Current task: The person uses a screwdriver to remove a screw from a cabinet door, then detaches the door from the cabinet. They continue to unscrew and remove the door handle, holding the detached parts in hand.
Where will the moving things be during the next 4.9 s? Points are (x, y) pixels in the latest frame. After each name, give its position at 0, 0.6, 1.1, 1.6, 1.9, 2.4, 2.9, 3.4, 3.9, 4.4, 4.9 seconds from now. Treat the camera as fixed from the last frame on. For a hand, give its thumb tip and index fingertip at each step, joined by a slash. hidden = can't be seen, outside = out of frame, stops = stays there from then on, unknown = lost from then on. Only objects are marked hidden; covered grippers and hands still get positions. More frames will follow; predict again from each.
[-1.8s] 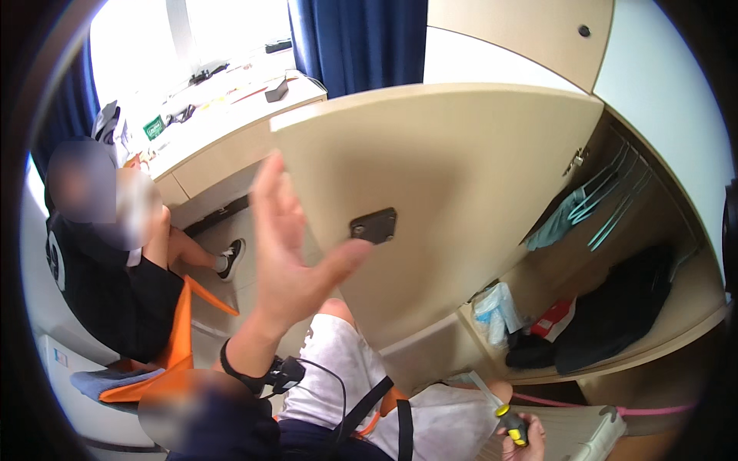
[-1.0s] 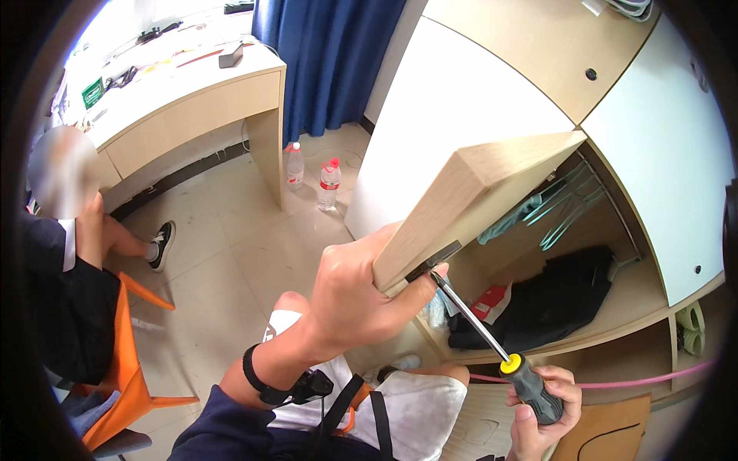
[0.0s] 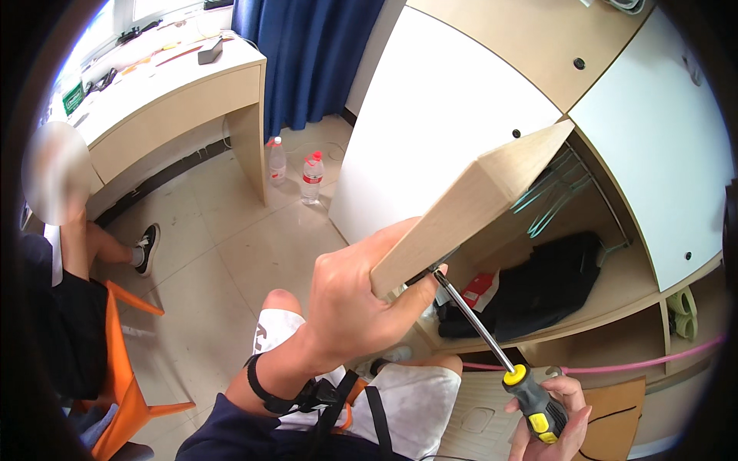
black and yellow screwdriver: (520, 381) (524, 385) (525, 379) (535, 377) (521, 376) (507, 391) (471, 405) (477, 399) (475, 395) (481, 392) (487, 391)
light wood cabinet door: (467, 213) (467, 212) (463, 205) (467, 210) (473, 205) (478, 200) (461, 199) (435, 192) (405, 186) (401, 185) (407, 196)
left hand: (420, 275)/(431, 232) (422, 273)/(432, 228) (420, 269)/(426, 227) (424, 273)/(430, 229) (424, 274)/(424, 224) (383, 263)/(416, 264) (374, 264)/(383, 263) (352, 240)/(346, 243) (268, 324)/(324, 254) (375, 230)/(379, 243) (446, 300)/(456, 320)
right hand: (578, 408)/(542, 378) outside/(563, 405) (543, 442)/(583, 389) (560, 436)/(613, 402) (527, 421)/(595, 389) (524, 406)/(551, 391) (491, 406)/(495, 398) (494, 401)/(493, 396) (494, 399)/(492, 395) (497, 398)/(495, 395) (499, 394)/(497, 393)

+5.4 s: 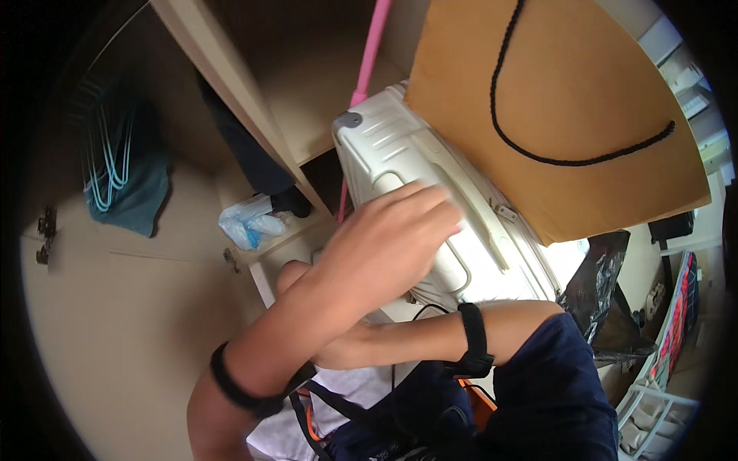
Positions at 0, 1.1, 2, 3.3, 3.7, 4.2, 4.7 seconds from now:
black and yellow screwdriver: hidden (275, 371) hidden (172, 438) (171, 437) (171, 442) (190, 449)
light wood cabinet door: (127, 334) (127, 334) (127, 334) (108, 319) (100, 297) (97, 291) (100, 290)
left hand: (448, 230)/(446, 221) outside (313, 430)/(329, 375) unknown
right hand: (304, 351)/(299, 341) (290, 375)/(284, 355) unknown

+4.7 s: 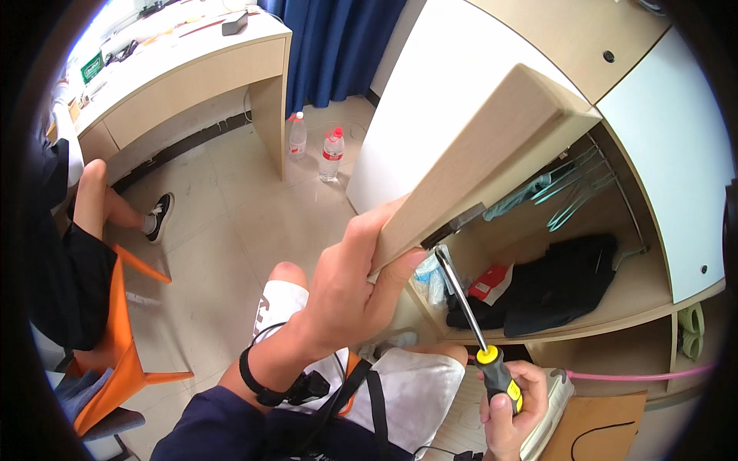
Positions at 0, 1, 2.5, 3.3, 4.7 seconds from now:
black and yellow screwdriver: (490, 362) (518, 378) (512, 377) (497, 393) (506, 398)
light wood cabinet door: (479, 167) (473, 180) (431, 162) (345, 147) (374, 296)
left hand: (415, 254)/(403, 203) (421, 270)/(412, 222) (394, 233)/(423, 230) (394, 207)/(389, 236) (579, 432)/(578, 424)
right hand: (494, 393)/(507, 368) (517, 415)/(539, 377) (508, 412)/(536, 406) (504, 414)/(517, 408) (514, 387)/(508, 384)

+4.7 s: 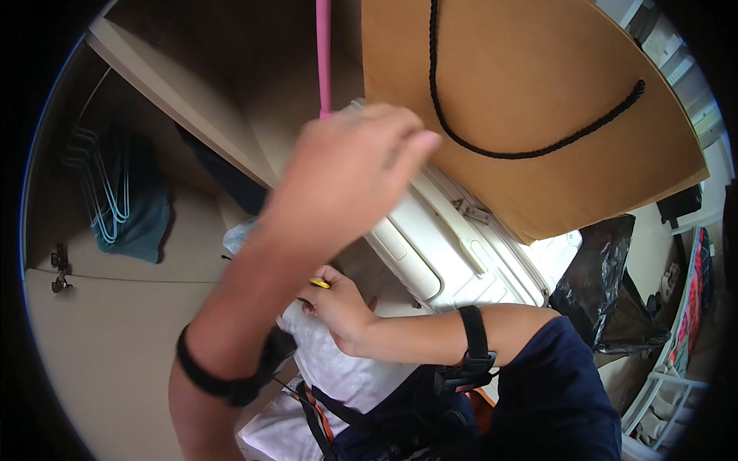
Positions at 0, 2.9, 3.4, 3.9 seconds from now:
black and yellow screwdriver: (317, 284) (549, 156) (545, 149) (315, 311)
right hand: (292, 283)/(296, 277) (566, 187)/(543, 156) (560, 195)/(540, 156) (333, 342)/(327, 306)

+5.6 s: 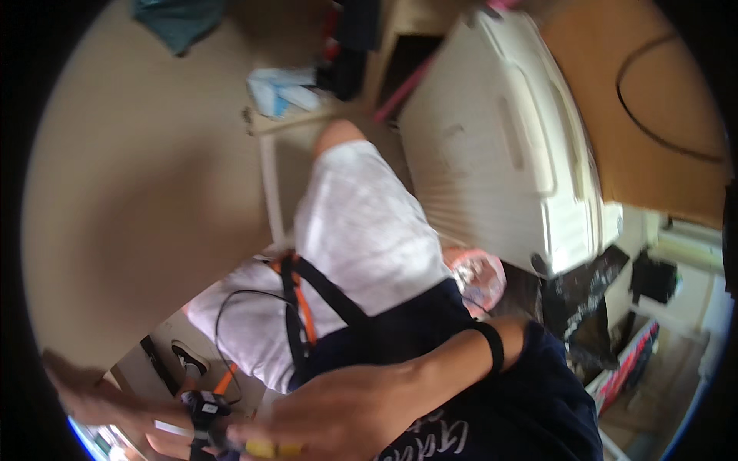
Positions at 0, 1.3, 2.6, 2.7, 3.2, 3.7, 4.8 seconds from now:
black and yellow screwdriver: (265, 448) (137, 296) (89, 335) (93, 333) (89, 352) (85, 351) (78, 366)
light wood cabinet door: hidden (125, 145) (135, 120) (134, 120) (127, 133) (123, 136) (117, 153)
small metal screw: hidden (69, 304) hidden hidden hidden hidden (60, 334)
right hand: (301, 454)/(270, 440) (161, 360)/(151, 269) unknown

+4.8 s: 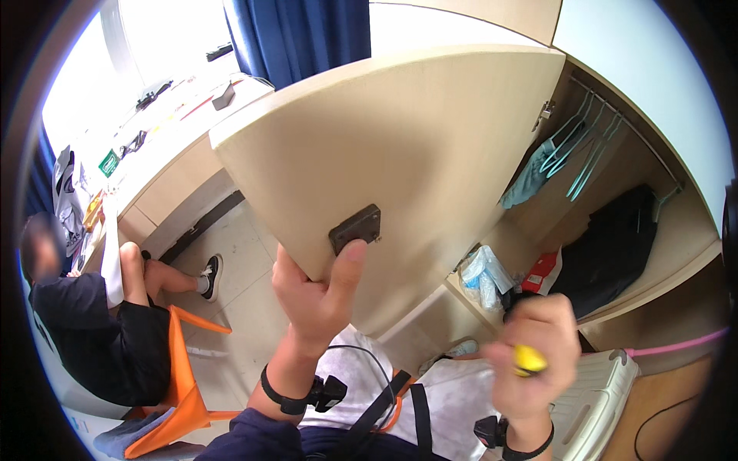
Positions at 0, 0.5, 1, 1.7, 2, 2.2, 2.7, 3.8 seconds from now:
black and yellow screwdriver: (527, 360) (419, 278) (423, 272) (421, 268) stops
left hand: (358, 244)/(328, 220) (372, 255)/(343, 239) (372, 255)/(341, 233) (369, 242)/(336, 228) stops
right hand: (487, 340)/(513, 330) (389, 253)/(401, 250) (386, 251)/(400, 252) (391, 250)/(398, 243) (385, 247)/(394, 243) (388, 247)/(395, 240) (385, 251)/(395, 249) (383, 246)/(397, 250)

